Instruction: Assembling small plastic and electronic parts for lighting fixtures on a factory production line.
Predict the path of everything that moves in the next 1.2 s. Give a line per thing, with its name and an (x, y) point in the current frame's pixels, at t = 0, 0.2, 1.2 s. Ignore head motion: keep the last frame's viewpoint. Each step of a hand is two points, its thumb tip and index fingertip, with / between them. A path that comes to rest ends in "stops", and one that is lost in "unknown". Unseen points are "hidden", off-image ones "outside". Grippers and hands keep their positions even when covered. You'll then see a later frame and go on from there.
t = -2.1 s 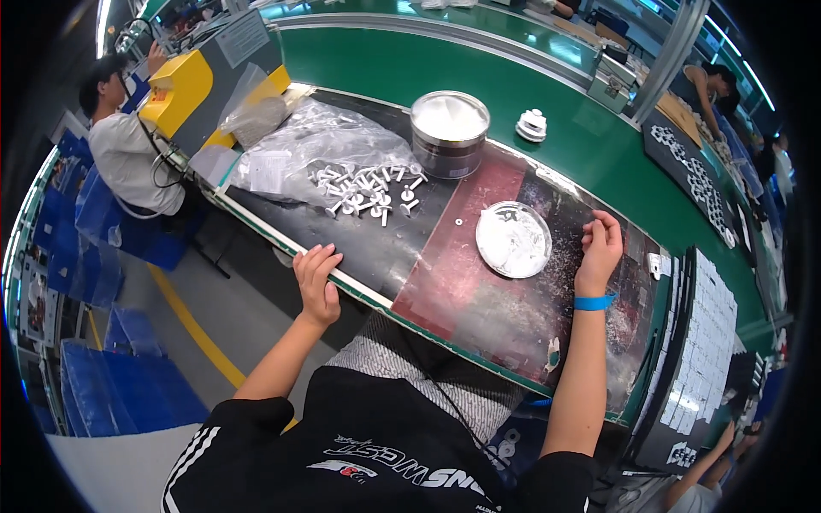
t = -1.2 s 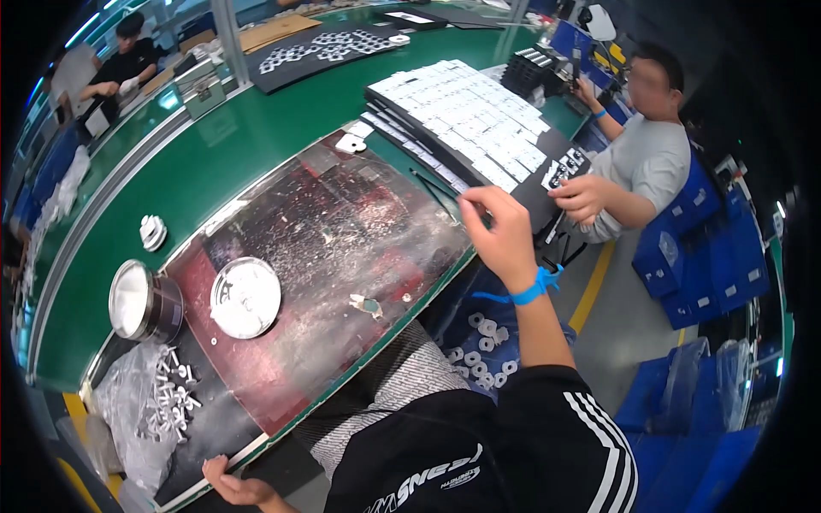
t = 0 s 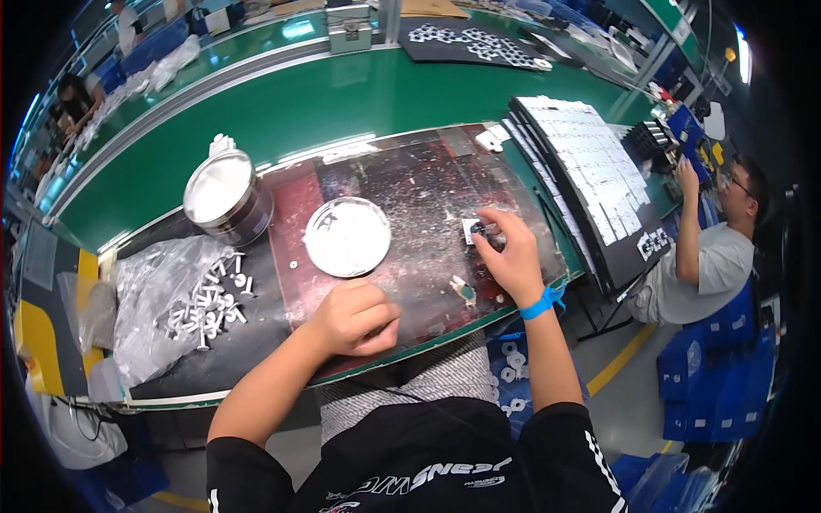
left hand: (391, 321)/(391, 316) (391, 320)/(393, 313) (420, 338)/(452, 334)
right hand: (482, 240)/(486, 215) (493, 244)/(498, 225) (482, 391)/(484, 394)

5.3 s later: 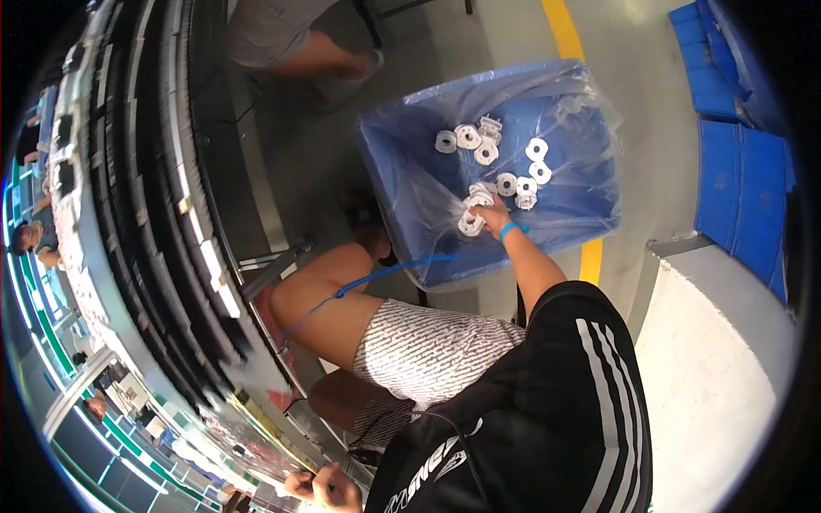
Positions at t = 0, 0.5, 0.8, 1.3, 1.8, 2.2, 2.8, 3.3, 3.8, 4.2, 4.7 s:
bunch of white plastic housings: (477, 209) (501, 182) (521, 186) (316, 497) (166, 469) (173, 439) (176, 432) stops
round white plastic housing: hidden hidden hidden hidden hidden hidden (195, 428) (198, 420) (190, 422) (255, 486) (262, 502)
left hand: (327, 472)/(328, 469) (332, 461)/(335, 457) (338, 456)/(338, 451) (350, 473)/(335, 476) (303, 486)/(299, 489) (313, 490)/(309, 495) (299, 486)/(295, 486) (299, 483)/(295, 483) (297, 481)/(292, 480) (276, 499)/(247, 488) outside/(241, 498)
right hand: (469, 211)/(477, 196) (504, 183)/(513, 170) (539, 195)/(520, 189) outside/(262, 452) (171, 472)/(147, 453) (176, 425)/(168, 442) (196, 417)/(173, 429) (185, 415)/(175, 415) (173, 419)/(166, 413) (246, 482)/(236, 476) (246, 434)/(223, 430)

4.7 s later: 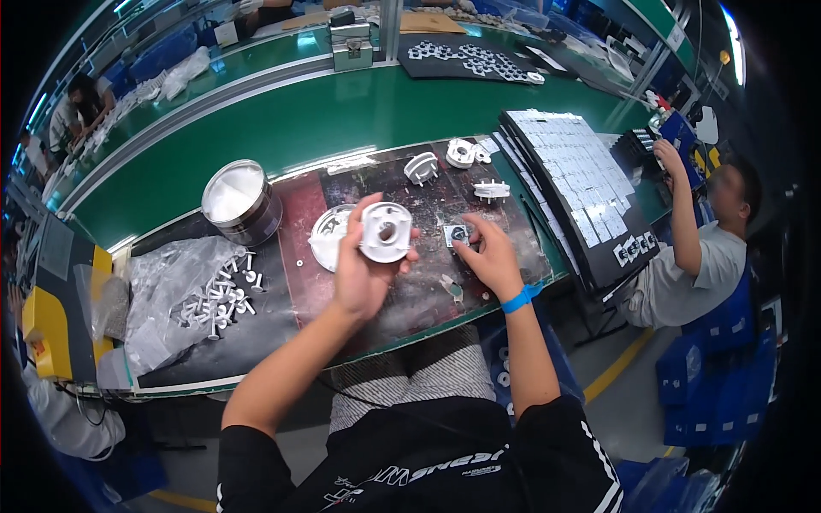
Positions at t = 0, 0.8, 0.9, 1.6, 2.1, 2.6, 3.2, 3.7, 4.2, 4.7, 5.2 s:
square LED board with black lens: (457, 236) (330, 201) (320, 214) (321, 234) (318, 239) (324, 246) (322, 233) (318, 235) (323, 239) (367, 303) (388, 352)
round white plastic housing: (385, 231) (305, 221) (305, 226) (316, 235) (312, 236) (303, 236) (312, 238) (313, 235) (317, 237) (367, 291) (397, 338)
left hand: (356, 219)/(378, 197) (276, 217)/(296, 189) (279, 222)/(297, 193) (299, 230)/(309, 204) (293, 228)/(309, 203) (340, 255)/(291, 201) (289, 220)/(310, 207) (295, 224)/(310, 207) (302, 227)/(318, 212) (377, 329)/(394, 264) (386, 375)/(424, 335)
right hand: (460, 244)/(464, 224) (344, 216)/(337, 188) (336, 227)/(325, 202) (342, 241)/(323, 223) (332, 248)/(324, 223) (335, 230)/(334, 220) (338, 240)/(328, 217) (336, 243)/(325, 222) (335, 247)/(326, 227) (350, 201)/(342, 202) (271, 284)/(261, 281)

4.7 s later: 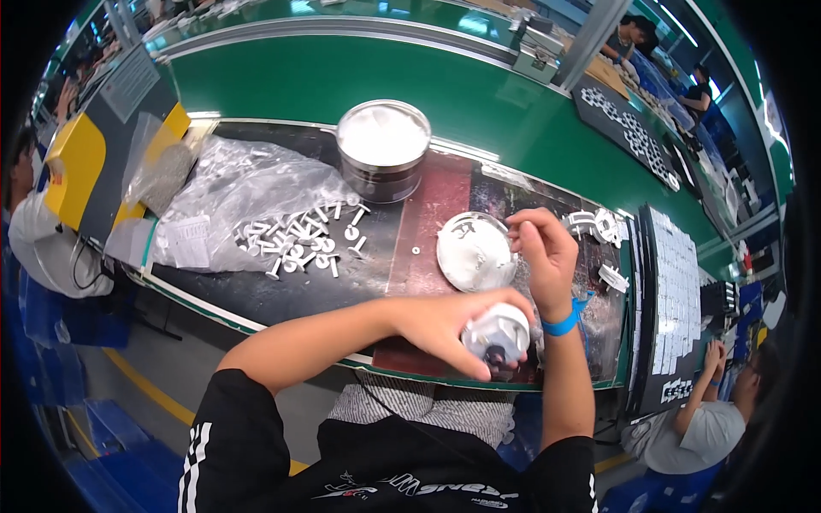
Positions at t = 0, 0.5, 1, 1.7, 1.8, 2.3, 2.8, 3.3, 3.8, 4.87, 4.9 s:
square LED board with black lens: (495, 349) (477, 398) (490, 382) (485, 374) (485, 373) (486, 364) (492, 284) (504, 355) (504, 353) (496, 285) (496, 286)
round white plastic housing: (496, 333) (487, 387) (496, 368) (491, 359) (491, 358) (493, 350) (488, 280) (503, 339) (503, 338) (488, 285) (487, 286)
small white plastic pin with flat head: (358, 246) (356, 257) (507, 230) (486, 240) (484, 241) (490, 234) (513, 220) (522, 232) (518, 236) (525, 241) (525, 242)
left hand: (489, 378)/(533, 320) (454, 416)/(512, 396) (474, 405)/(527, 371) (476, 393)/(525, 354) (476, 394)/(525, 353) (483, 386)/(526, 339) (484, 261)/(505, 247) (508, 331)/(529, 321) (508, 330)/(530, 321) (483, 260)/(503, 255) (483, 261)/(503, 255)
right hand: (520, 229)/(509, 223) (372, 255)/(363, 246) (512, 243)/(513, 235) (496, 244)/(498, 237) (493, 245)/(495, 238) (498, 242)/(499, 231) (514, 233)/(516, 212) (529, 242)/(535, 228) (524, 247)/(529, 233) stops

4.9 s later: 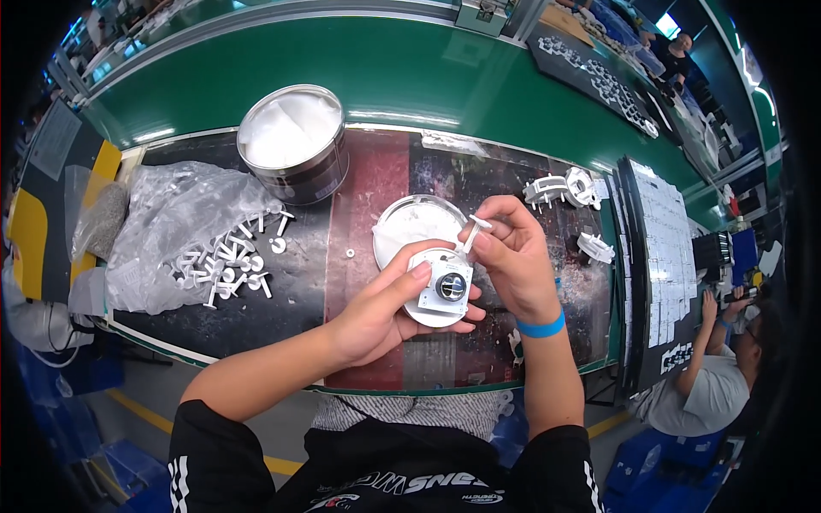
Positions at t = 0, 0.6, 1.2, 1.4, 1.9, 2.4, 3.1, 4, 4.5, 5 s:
square LED board with black lens: (448, 286) (449, 293) (450, 299) (450, 303) (443, 303) (431, 291) (430, 108) (458, 227) (444, 257) (446, 259)
round white plastic housing: (437, 287) (439, 294) (440, 301) (441, 304) (438, 300) (429, 288) (434, 119) (462, 242) (445, 268) (441, 270)
small white plastic pin with flat head: (476, 231) (468, 236) (476, 262) (474, 269) (454, 275) (439, 262) (427, 89) (477, 211) (470, 245) (472, 243)
right hand: (477, 238)/(481, 211) (469, 246)/(472, 221) (475, 274)/(477, 248) (474, 279)/(473, 256) (482, 267)/(463, 255) (480, 246)/(466, 225) (506, 200)/(503, 181) (508, 207)/(480, 188) (481, 256)/(469, 233) (487, 251)/(479, 231)

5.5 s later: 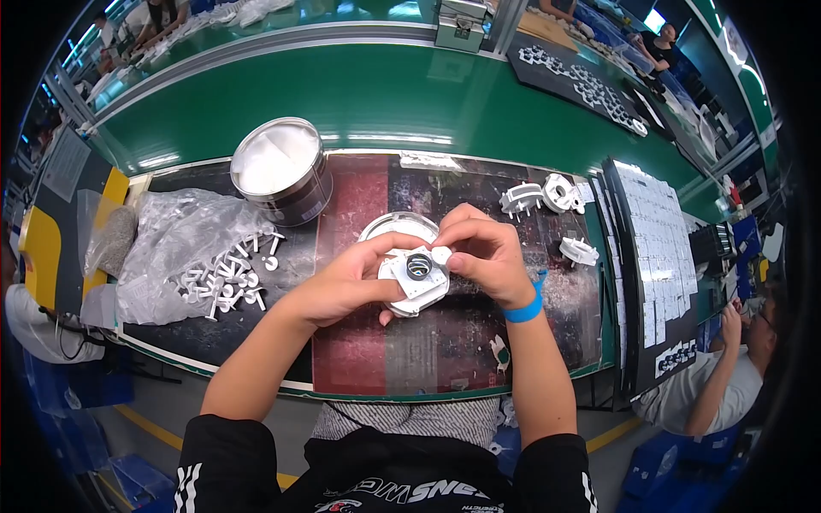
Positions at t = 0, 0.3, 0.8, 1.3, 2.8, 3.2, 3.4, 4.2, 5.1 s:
square LED board with black lens: (418, 271) (417, 268) (417, 273) (390, 236) (391, 230) (401, 241) (406, 245) (430, 245) (420, 250)
round white plastic housing: (413, 280) (412, 277) (410, 281) (386, 249) (392, 244) (404, 240) (405, 240) (389, 226) (403, 229)
small white plastic pin with flat head: (440, 255) (442, 250) (446, 251) (459, 224) (452, 214) stops
left hand: (411, 290)/(428, 250) (409, 286)/(426, 250) (408, 292)/(425, 252) (387, 256)/(395, 216) (390, 253)/(394, 210) (406, 263)/(392, 204) (407, 270)/(395, 208) (402, 256)/(405, 231) (400, 263)/(384, 198)
right hand: (446, 267)/(437, 246) (451, 257)/(441, 241) (457, 259)/(443, 243) (468, 229)/(465, 218) (470, 218)/(472, 206) (421, 269)/(440, 206) (420, 274)/(435, 217) (442, 251)/(440, 226) (440, 244)/(443, 251)

